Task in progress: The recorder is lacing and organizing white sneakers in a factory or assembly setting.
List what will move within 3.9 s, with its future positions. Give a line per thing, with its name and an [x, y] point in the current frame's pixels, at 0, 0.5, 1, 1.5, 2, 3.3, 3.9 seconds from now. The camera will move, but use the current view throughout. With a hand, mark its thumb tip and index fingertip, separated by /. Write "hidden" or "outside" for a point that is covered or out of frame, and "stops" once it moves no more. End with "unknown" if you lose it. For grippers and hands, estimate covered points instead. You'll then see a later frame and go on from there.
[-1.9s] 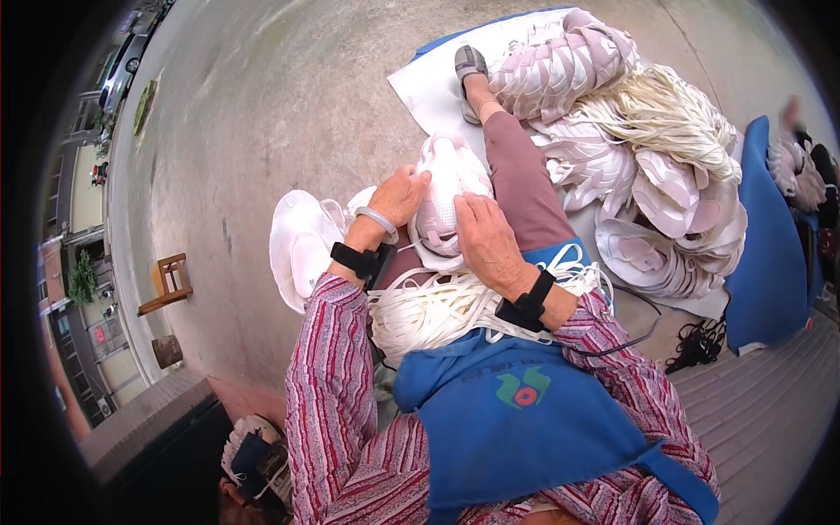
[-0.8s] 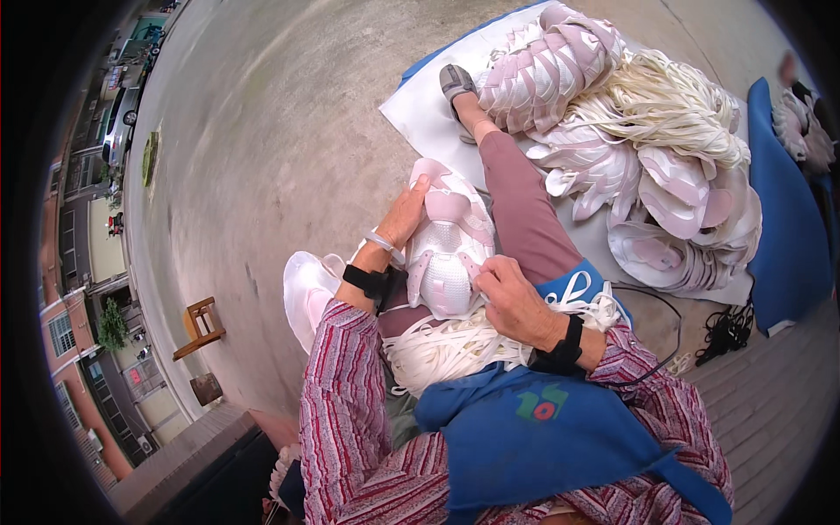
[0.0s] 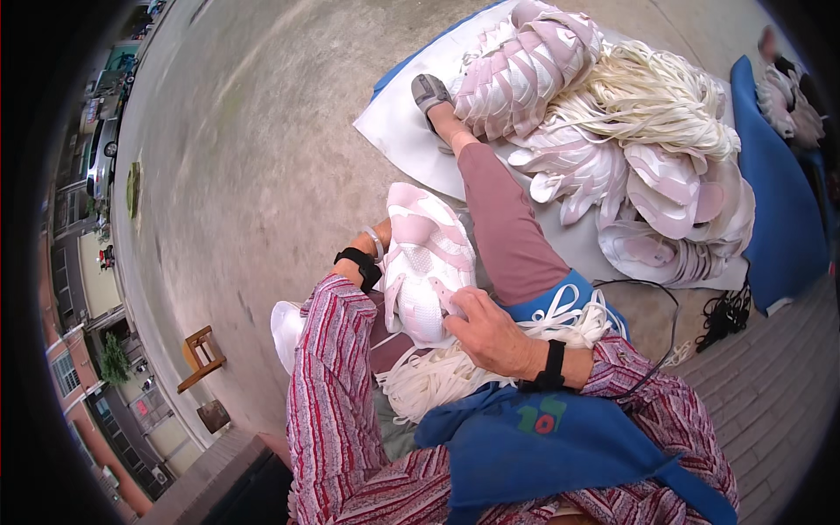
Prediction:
pink and white sneaker uppers (nested): [425, 262] [434, 260] [437, 257] [436, 244] [444, 271] stops
white flat shoelace: hidden hidden hidden hidden hidden [613, 279] [668, 243]
left hand: [416, 213]/[421, 221] [384, 196]/[394, 207] [469, 312]/[431, 269] [464, 298]/[461, 266] [454, 311]/[454, 290] [553, 355]/[564, 311] [570, 361]/[557, 305]
right hand: [467, 335]/[454, 322] [480, 295]/[471, 288] [485, 265]/[474, 266] [484, 258]/[484, 245] [514, 268]/[513, 256] [621, 278]/[617, 272] [734, 177]/[719, 163]

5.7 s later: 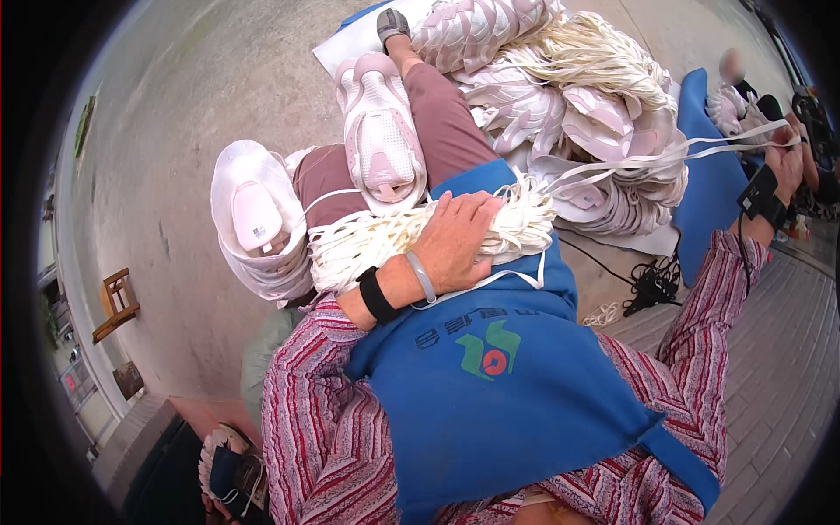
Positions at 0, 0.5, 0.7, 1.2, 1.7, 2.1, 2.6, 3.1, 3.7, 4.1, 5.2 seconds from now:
white flat shoelace: [682, 154] [342, 78] [348, 182] [392, 147] [402, 159] [352, 171] [365, 181] [416, 161] [354, 186] [264, 228] [402, 187]
left hand: [481, 249]/[494, 194] [337, 135]/[381, 143] [234, 116]/[270, 113] [294, 143]/[293, 150] [374, 156]/[352, 156] [258, 169]/[271, 168] [255, 199]/[252, 198] [407, 152]/[398, 145] [267, 163]/[271, 155] [168, 432]/[161, 432] [368, 149]/[354, 153]
right hand: [787, 125]/[779, 111] [391, 35]/[355, 30] [387, 203]/[388, 208] [508, 107]/[513, 117] [421, 155]/[429, 140] [435, 73]/[417, 85] [459, 117]/[449, 125] [441, 155]/[443, 149] [410, 122]/[408, 121] [454, 107]/[456, 113] [409, 109]/[409, 109]

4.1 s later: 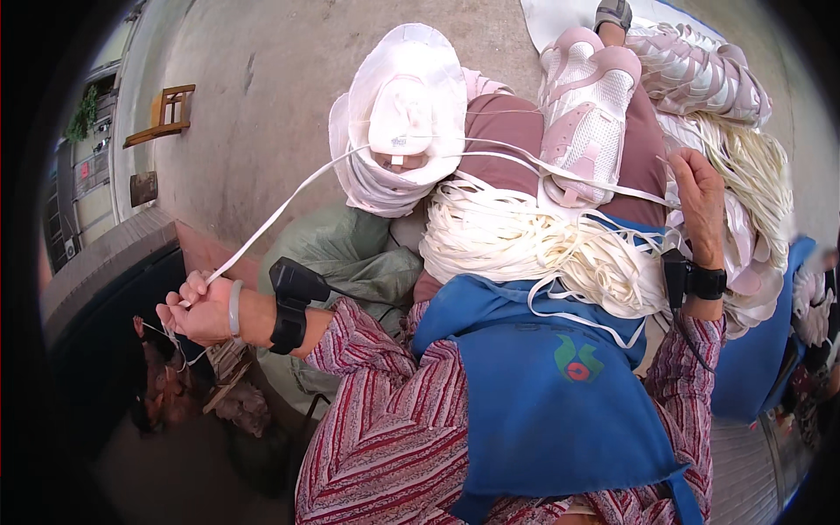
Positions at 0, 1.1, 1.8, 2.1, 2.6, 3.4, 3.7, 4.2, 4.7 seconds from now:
pink and white sneaker uppers (nested): [587, 125] [587, 125] [604, 129] stops
white flat shoelace: [446, 142] [587, 191] [586, 199] [587, 199] [587, 201] [585, 199] stops
left hand: [163, 291]/[153, 289] [576, 128]/[560, 120] [601, 121]/[594, 108] [601, 120]/[601, 109] [600, 118]/[603, 109] [600, 114]/[599, 107] stops
right hand: [671, 157]/[665, 160] [643, 131]/[640, 128] [629, 136]/[631, 130] [629, 134]/[630, 130] [627, 134]/[628, 132] [622, 133]/[626, 132] [619, 134]/[623, 133] [621, 127]/[624, 127] [621, 127]/[623, 128]

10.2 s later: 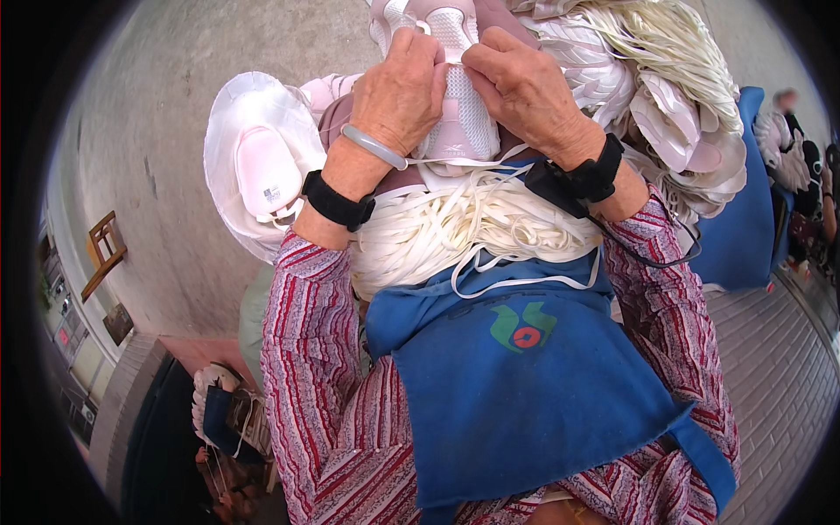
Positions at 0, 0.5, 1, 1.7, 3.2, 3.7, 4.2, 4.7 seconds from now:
white flat shoelace: [462, 161] [463, 160] [462, 160] [458, 161] [448, 163] [445, 161] [448, 159] [428, 163]
left hand: [445, 67]/[434, 59] [449, 66]/[442, 58] [450, 67]/[443, 56] [421, 71]/[414, 57] [423, 72]/[421, 62] [426, 74]/[420, 65] [433, 64]/[428, 57] [407, 71]/[402, 81]
right hand: [471, 71]/[474, 64] [476, 62]/[478, 57] [471, 70]/[469, 62] [464, 69]/[465, 68] [460, 71]/[471, 68] [460, 77]/[469, 73] [464, 74]/[472, 66] [450, 84]/[450, 68]

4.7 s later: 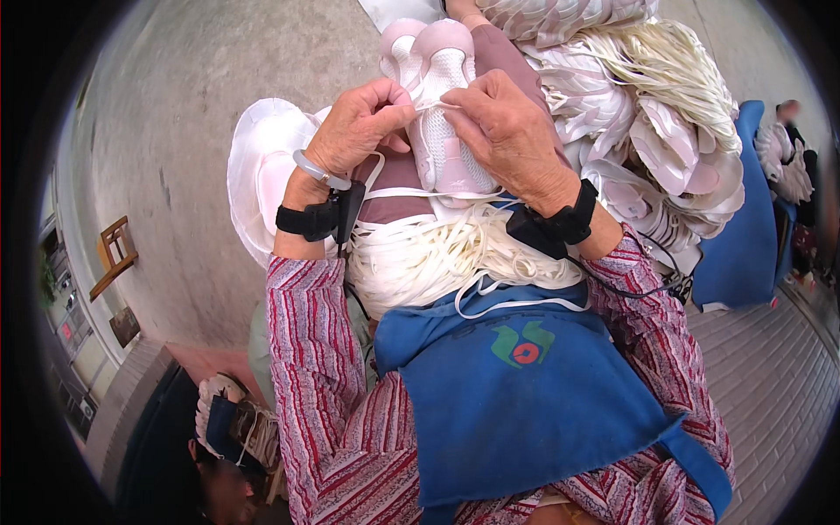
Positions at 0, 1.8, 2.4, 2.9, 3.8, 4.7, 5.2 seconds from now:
pink and white sneaker uppers (nested): [445, 113] [423, 87] [423, 87] [446, 112] [405, 112] [405, 112] [447, 112]
white flat shoelace: [433, 193] [410, 161] [364, 161] [240, 225] [320, 214] [426, 122] [449, 107]
left hand: [414, 107]/[410, 116] [396, 127]/[406, 125] [318, 128]/[363, 120] [123, 481]/[132, 489] [434, 175]/[445, 150] [184, 230]/[182, 206] [432, 120]/[422, 112]
right hand: [453, 120]/[453, 105] [418, 126]/[408, 117] [466, 92]/[466, 80] [478, 126]/[479, 108] [433, 165]/[427, 141] [672, 98]/[664, 77] [492, 109]/[490, 103]

